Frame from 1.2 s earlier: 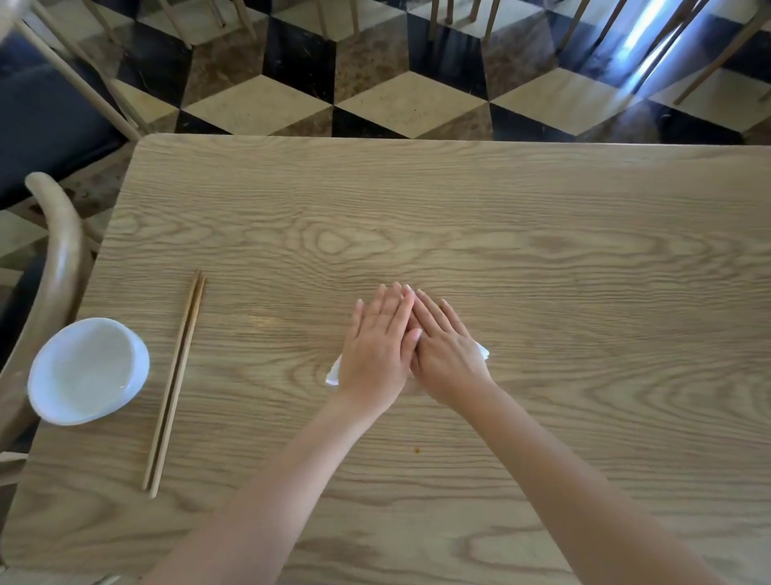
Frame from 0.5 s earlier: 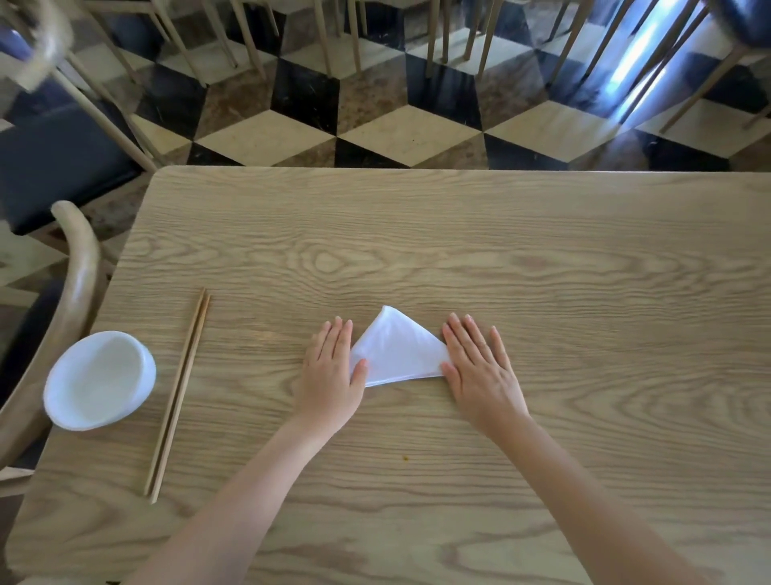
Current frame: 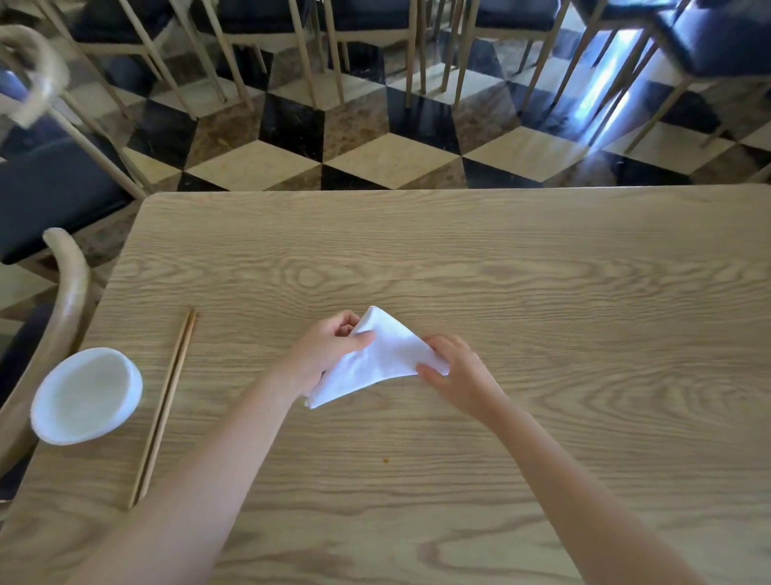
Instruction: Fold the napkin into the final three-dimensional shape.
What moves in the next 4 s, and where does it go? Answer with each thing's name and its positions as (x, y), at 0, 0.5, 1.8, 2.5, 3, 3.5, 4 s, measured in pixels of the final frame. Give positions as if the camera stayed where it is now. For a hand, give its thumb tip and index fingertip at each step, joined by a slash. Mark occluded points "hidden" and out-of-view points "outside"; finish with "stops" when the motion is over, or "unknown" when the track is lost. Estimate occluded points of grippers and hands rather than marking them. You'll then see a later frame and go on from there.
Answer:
white cloth napkin: (378, 353) (387, 355) (340, 368) (202, 385) (215, 395) (231, 391) (228, 393)
left hand: (374, 334)/(365, 337) (368, 384)/(369, 386) (331, 364)/(344, 359) (199, 412)/(206, 396) (212, 456)/(198, 449) (221, 460)/(207, 449) (230, 464)/(213, 441)
right hand: (421, 365)/(420, 350) (435, 354)/(430, 352) (362, 464)/(348, 428) (241, 362)/(240, 353) (263, 361)/(263, 353) (307, 344)/(303, 334) (302, 337)/(301, 326)

